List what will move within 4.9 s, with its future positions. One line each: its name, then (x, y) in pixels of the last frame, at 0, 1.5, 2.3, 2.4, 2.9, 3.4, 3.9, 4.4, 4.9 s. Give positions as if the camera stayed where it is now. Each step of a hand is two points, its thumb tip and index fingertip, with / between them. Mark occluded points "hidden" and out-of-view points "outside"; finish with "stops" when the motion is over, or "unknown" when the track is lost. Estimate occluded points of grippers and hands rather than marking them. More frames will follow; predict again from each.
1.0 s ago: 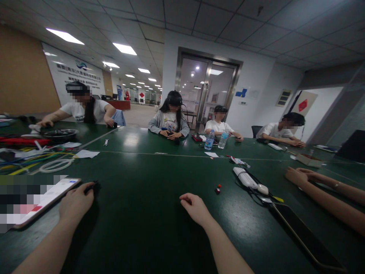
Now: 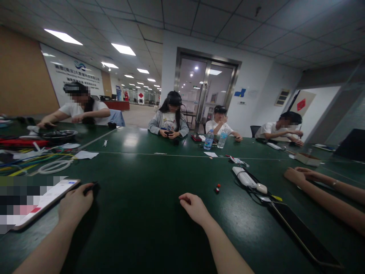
small black device: (92, 187) (97, 187) (157, 212) stops
tiny gray insert: hidden hidden (183, 187) (190, 186) stops
left hand: (91, 188)/(90, 185) (107, 185)/(110, 182) (154, 218)/(160, 197) (153, 218)/(159, 198) (152, 219)/(159, 201) (153, 218)/(158, 201) (153, 219)/(161, 207) stops
right hand: (182, 202)/(178, 198) (181, 202)/(178, 199) (182, 192)/(181, 188) (190, 188)/(190, 185) (191, 187)/(190, 184) (192, 187)/(192, 183) (191, 189)/(191, 184) stops

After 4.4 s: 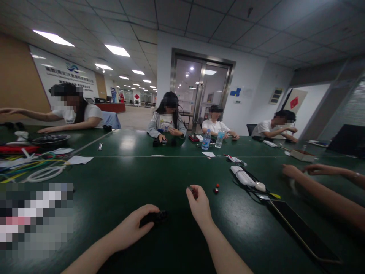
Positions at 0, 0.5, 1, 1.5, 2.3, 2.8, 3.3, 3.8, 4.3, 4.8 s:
small black device: (155, 217) (155, 217) (154, 217) (154, 216) (154, 216) (153, 216) (153, 219) (90, 193) (84, 195) (85, 194)
left hand: (152, 224)/(161, 213) (152, 224)/(161, 213) (152, 224)/(160, 210) (152, 225)/(159, 209) (152, 224)/(159, 209) (153, 225)/(160, 208) (154, 225)/(163, 215) (92, 194)/(94, 191) (84, 193)/(84, 192) (83, 195)/(82, 192)
right hand: (189, 190)/(188, 188) (189, 190)/(188, 188) (188, 191)/(188, 188) (188, 191)/(188, 189) (188, 191)/(189, 186) (160, 222)/(157, 215) (160, 226)/(156, 217) (183, 200)/(181, 196) (181, 205)/(178, 201) (180, 206)/(177, 202)

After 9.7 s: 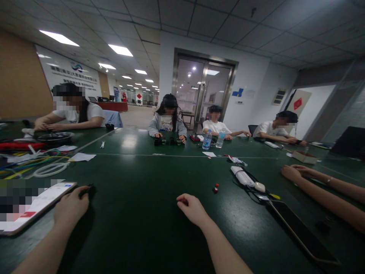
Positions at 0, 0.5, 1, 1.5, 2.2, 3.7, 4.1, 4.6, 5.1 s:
small black device: (88, 190) (88, 189) (87, 191) (157, 215) (153, 213) stops
tiny gray insert: hidden hidden hidden hidden (187, 186) (183, 191) (183, 191) (160, 208) hidden
left hand: (88, 190)/(85, 188) (87, 189)/(85, 188) (89, 190)/(81, 184) (154, 224)/(160, 204) (150, 221)/(157, 206) stops
right hand: (179, 204)/(176, 200) (179, 204)/(176, 200) (179, 204)/(176, 200) (165, 222)/(163, 209) (187, 188)/(188, 184) (186, 190)/(185, 190) (186, 189)/(185, 189) (163, 212)/(161, 206) (159, 218)/(155, 213)

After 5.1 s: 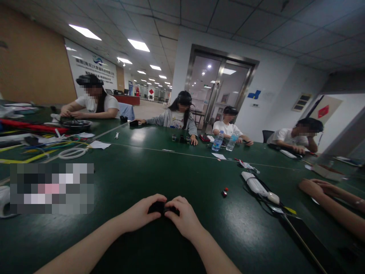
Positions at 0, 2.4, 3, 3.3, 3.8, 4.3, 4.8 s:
small black device: (161, 208) (105, 177) stops
left hand: (160, 216)/(168, 202) (103, 178)/(103, 175) stops
right hand: (167, 214)/(164, 208) (184, 203)/(181, 198) stops

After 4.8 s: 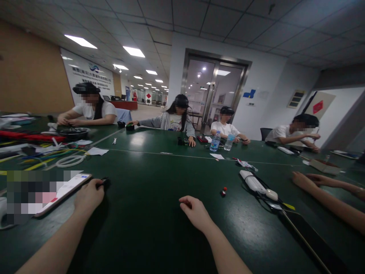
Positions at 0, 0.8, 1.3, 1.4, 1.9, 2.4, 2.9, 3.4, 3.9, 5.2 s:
small black device: (104, 183) (149, 194) (166, 212) (166, 211) (163, 210) stops
tiny gray insert: hidden hidden (182, 191) (199, 184) (201, 188) (198, 189) (198, 189) (195, 189) (167, 203) hidden
left hand: (102, 184)/(101, 183) (146, 201)/(147, 193) (164, 220)/(169, 209) (163, 220)/(168, 209) (159, 217)/(165, 204) stops
right hand: (183, 206)/(179, 201) (177, 208)/(175, 197) (185, 196)/(185, 192) (198, 187)/(198, 184) (202, 187)/(201, 187) (200, 188)/(197, 189) (199, 188)/(198, 190) (196, 189)/(195, 189) (171, 207)/(169, 201) (168, 213)/(163, 209)

